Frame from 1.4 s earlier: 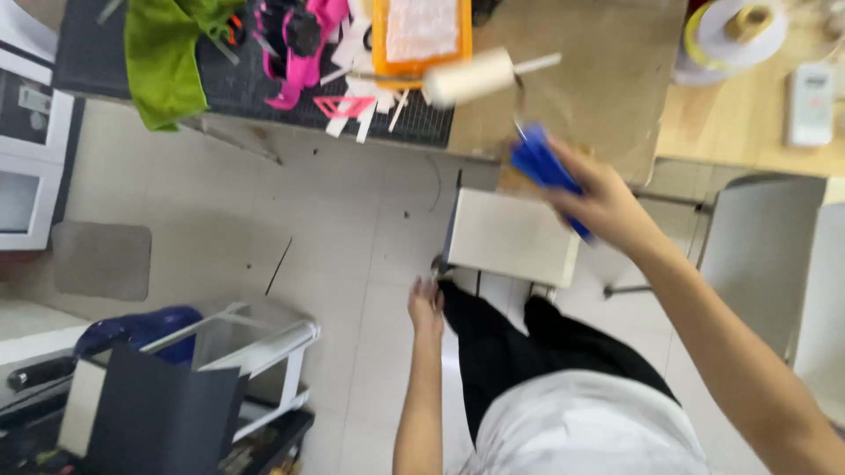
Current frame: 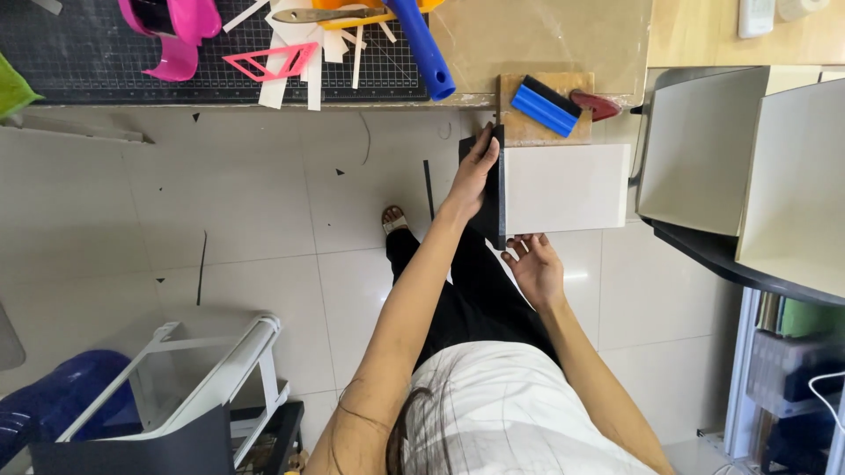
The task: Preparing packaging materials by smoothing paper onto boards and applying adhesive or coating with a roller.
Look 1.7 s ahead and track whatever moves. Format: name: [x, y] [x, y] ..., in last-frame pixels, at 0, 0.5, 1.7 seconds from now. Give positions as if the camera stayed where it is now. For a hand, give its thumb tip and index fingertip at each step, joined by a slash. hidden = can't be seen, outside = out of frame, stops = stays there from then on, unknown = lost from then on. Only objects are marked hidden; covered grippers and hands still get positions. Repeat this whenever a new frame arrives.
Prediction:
left hand: [496, 138]/[489, 120] [504, 145]/[480, 123] [506, 223]/[471, 196]

